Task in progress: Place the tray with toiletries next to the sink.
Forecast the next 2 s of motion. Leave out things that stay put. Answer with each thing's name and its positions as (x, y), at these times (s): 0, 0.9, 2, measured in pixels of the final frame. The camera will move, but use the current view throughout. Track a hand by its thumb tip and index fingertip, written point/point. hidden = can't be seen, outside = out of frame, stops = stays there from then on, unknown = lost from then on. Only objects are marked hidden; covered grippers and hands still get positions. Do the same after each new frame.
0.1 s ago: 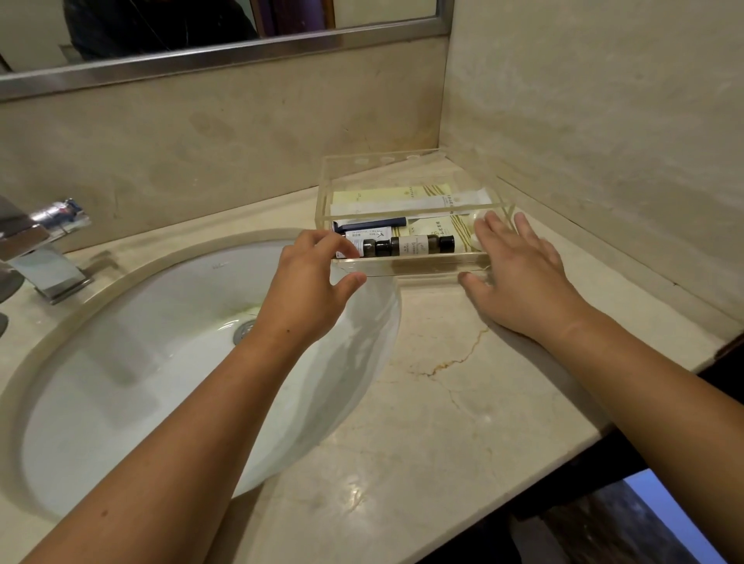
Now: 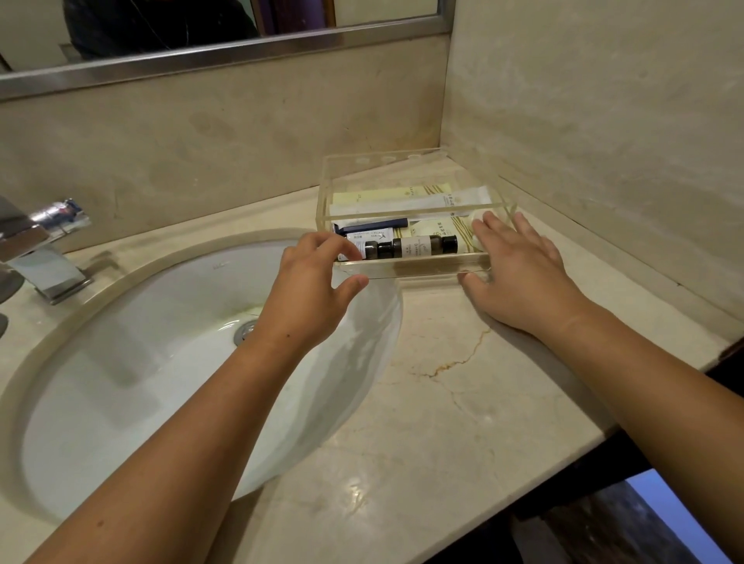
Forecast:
clear acrylic tray with toiletries: (409, 231) (408, 213) (404, 193)
left hand: (365, 275)/(360, 256) (366, 252)/(353, 222) (342, 217)/(341, 201)
right hand: (463, 270)/(479, 213) (457, 271)/(493, 210) (440, 220)/(468, 197)

